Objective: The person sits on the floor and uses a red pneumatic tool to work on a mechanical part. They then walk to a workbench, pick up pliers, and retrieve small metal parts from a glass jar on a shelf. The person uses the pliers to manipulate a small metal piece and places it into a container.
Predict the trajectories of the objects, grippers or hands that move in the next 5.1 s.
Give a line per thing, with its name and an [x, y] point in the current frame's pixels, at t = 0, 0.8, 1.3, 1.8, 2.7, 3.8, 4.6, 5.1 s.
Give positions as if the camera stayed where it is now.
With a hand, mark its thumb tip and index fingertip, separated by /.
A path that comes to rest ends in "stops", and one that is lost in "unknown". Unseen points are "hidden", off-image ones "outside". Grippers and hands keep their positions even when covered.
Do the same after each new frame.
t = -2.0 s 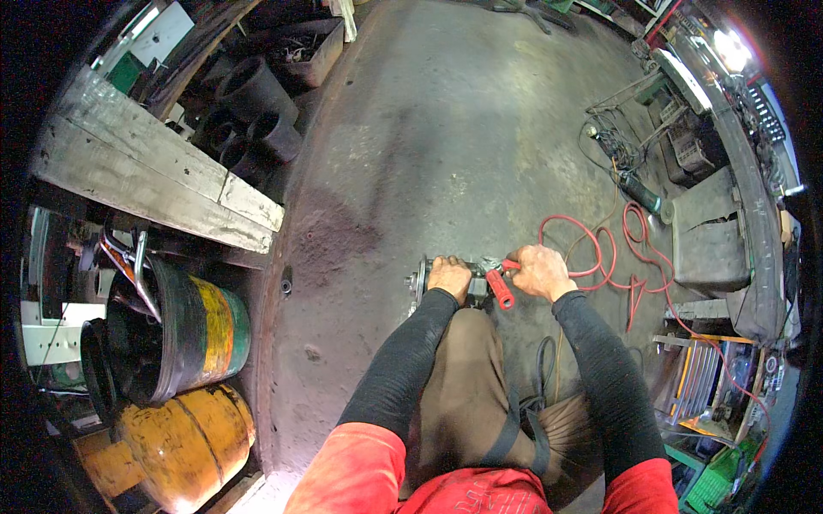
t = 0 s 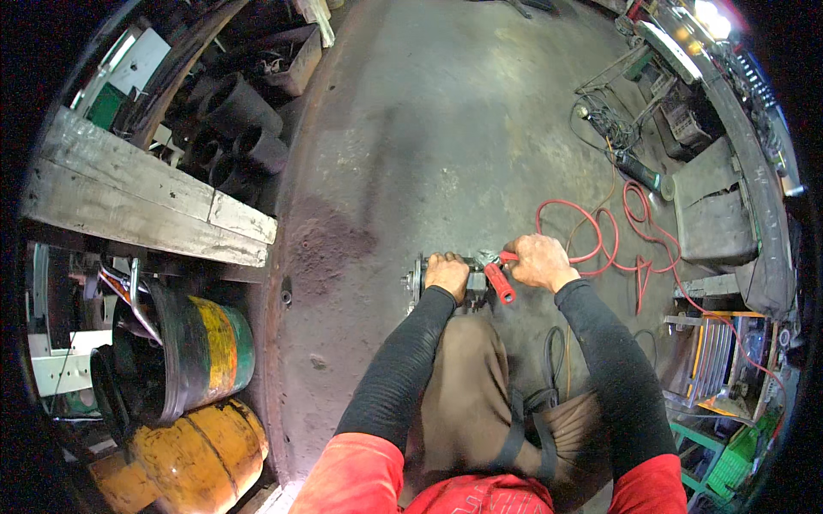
dark metal starter motor: [465, 281] [463, 275] [463, 255] [456, 265] [465, 298] [461, 278] stops
red jumper cable clamp: [496, 272] [495, 267] [546, 273] [554, 296] [525, 281] [496, 270] [492, 264] [489, 265]
left hand: [453, 285]/[453, 266] [453, 284]/[451, 262] [440, 264]/[439, 244] [433, 281]/[427, 259] [478, 292]/[478, 288] [459, 271]/[437, 279] [458, 265]/[439, 272] [459, 266]/[443, 291]
right hand: [512, 265]/[515, 256] [510, 258]/[511, 250] [557, 276]/[566, 257] [558, 300]/[557, 297] [519, 290]/[534, 283] [489, 274]/[512, 271] [483, 262]/[512, 261] [482, 261]/[514, 257]

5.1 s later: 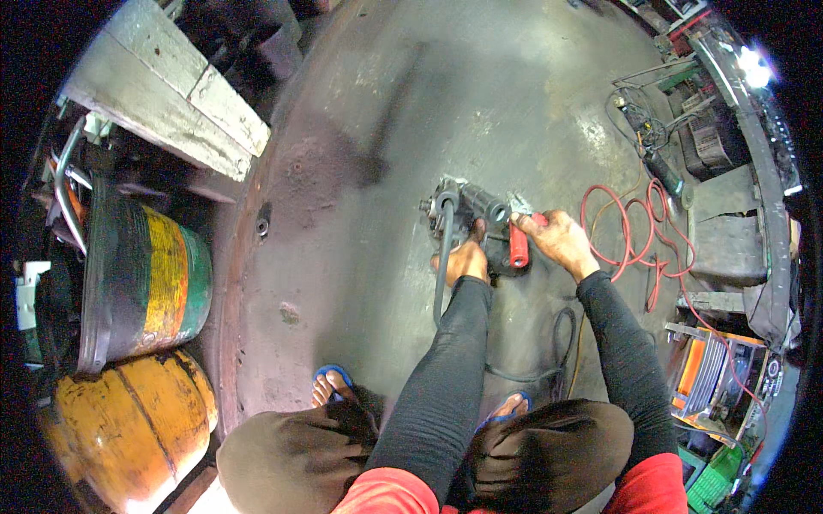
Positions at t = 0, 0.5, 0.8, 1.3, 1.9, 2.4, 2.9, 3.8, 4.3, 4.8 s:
left hand: [481, 225]/[453, 253] [479, 226]/[467, 242] [470, 236]/[463, 253] [481, 224]/[457, 249] [478, 225]/[456, 246] [474, 233]/[455, 246] [482, 226]/[449, 253] [479, 225]/[462, 240] stops
right hand: [517, 219]/[546, 225] [507, 233]/[522, 223] [512, 223]/[542, 228] [513, 225]/[544, 232] [514, 219]/[546, 234] [510, 227]/[536, 228] [521, 230]/[514, 219] [523, 234]/[510, 220] stops

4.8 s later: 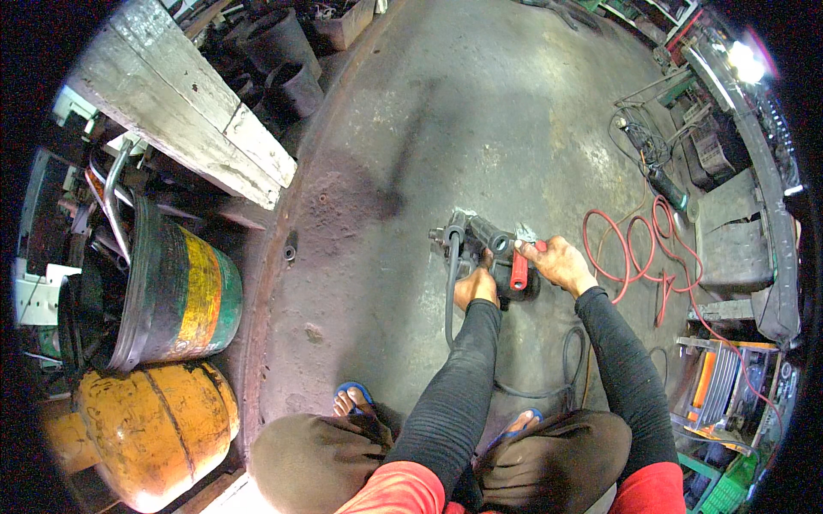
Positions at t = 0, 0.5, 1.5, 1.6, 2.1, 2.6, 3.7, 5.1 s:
right hand: [530, 258]/[516, 244] [530, 259]/[519, 244] [526, 257]/[523, 247] [528, 259]/[520, 246] [527, 258]/[518, 245] [529, 257]/[520, 245] [516, 263]/[529, 254] [517, 257]/[527, 252]

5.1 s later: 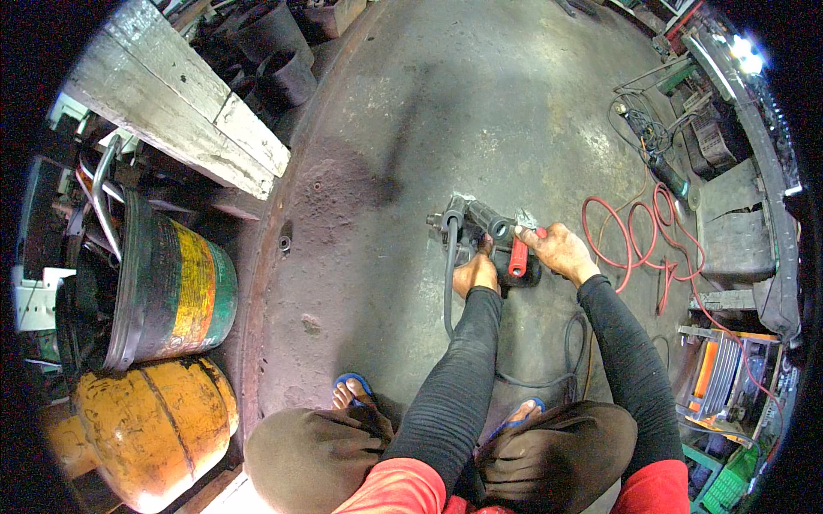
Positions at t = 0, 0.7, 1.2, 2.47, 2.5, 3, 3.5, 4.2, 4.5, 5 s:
dark metal starter motor: [489, 245] [488, 246] [489, 247] [495, 251] [495, 252] [495, 250] [528, 258] [528, 258] [528, 258] [514, 249]
red jumper cable clamp: [522, 240] [522, 241] [522, 242] [534, 244] [533, 244] [628, 322] [645, 382] stops
black jumper cable clamp: [469, 213] [469, 213] [469, 213] [469, 213] [469, 213] [469, 213] [446, 218] [407, 221] [335, 252] [340, 257]
left hand: [489, 238]/[473, 248] [489, 240]/[473, 254] [488, 235]/[471, 249] [492, 242]/[472, 258] [493, 244]/[473, 260] [484, 255]/[479, 269] [502, 219]/[483, 194] [395, 241]/[376, 240] [342, 268]/[321, 255] [475, 261]/[461, 244]
right hand: [517, 244]/[527, 238] [515, 244]/[534, 239] [516, 239]/[533, 238] [541, 236]/[552, 237] [541, 237]/[552, 237] [635, 322]/[647, 309] [602, 350]/[606, 341] [605, 332]/[602, 299] [608, 447]/[606, 409] [643, 426]/[640, 410]

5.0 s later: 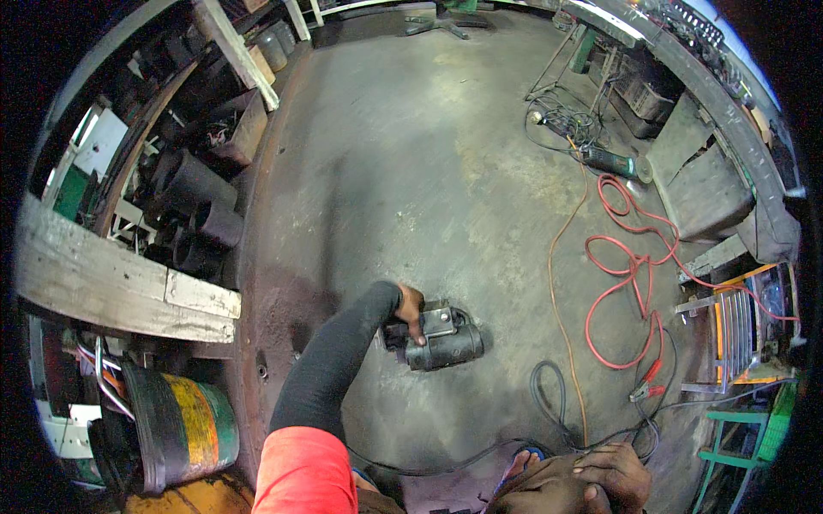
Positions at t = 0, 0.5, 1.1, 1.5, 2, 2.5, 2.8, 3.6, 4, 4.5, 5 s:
dark metal starter motor: [438, 337] [446, 364] hidden hidden hidden hidden hidden hidden hidden hidden hidden
left hand: [421, 347]/[411, 331] [426, 389]/[420, 362] unknown
right hand: [591, 488]/[585, 474] [610, 472]/[607, 467] outside [76, 442]/[181, 428] [155, 137]/[200, 134] [81, 204]/[115, 193] [46, 205]/[71, 195] unknown

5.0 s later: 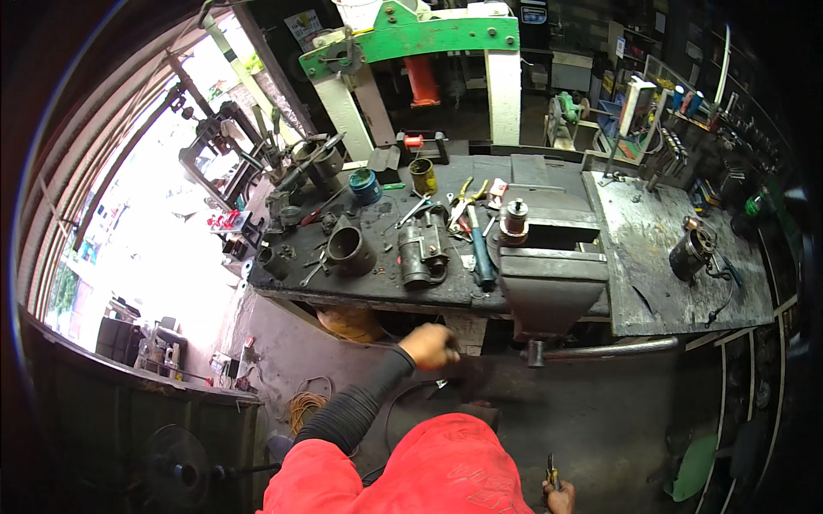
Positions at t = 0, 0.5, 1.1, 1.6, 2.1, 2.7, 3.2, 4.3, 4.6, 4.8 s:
yellow-handled pliers: [552, 474] [509, 424] [465, 385] [464, 348] [457, 358] [451, 312] [451, 276] [536, 455] [521, 427] [530, 423]
small thin metal piece: hidden hidden hidden hidden [390, 206] [391, 223] [419, 255] [495, 421] [492, 429] [502, 425]
left hand: [457, 357]/[453, 345] [389, 226]/[379, 219] [396, 235]/[389, 229] [399, 234]/[395, 229] [394, 198]/[397, 203] [396, 226]/[398, 221] [414, 263]/[421, 253] [483, 437]/[490, 425] [482, 430]/[493, 421] [491, 424]/[493, 416]
right hand: [543, 485]/[548, 485] [498, 432]/[507, 439] [453, 393]/[458, 403] [452, 352]/[460, 362] [444, 364]/[452, 370] [433, 317]/[434, 325] [423, 280]/[432, 277] [509, 453]/[512, 454] [496, 437]/[501, 437] [505, 435]/[510, 433]

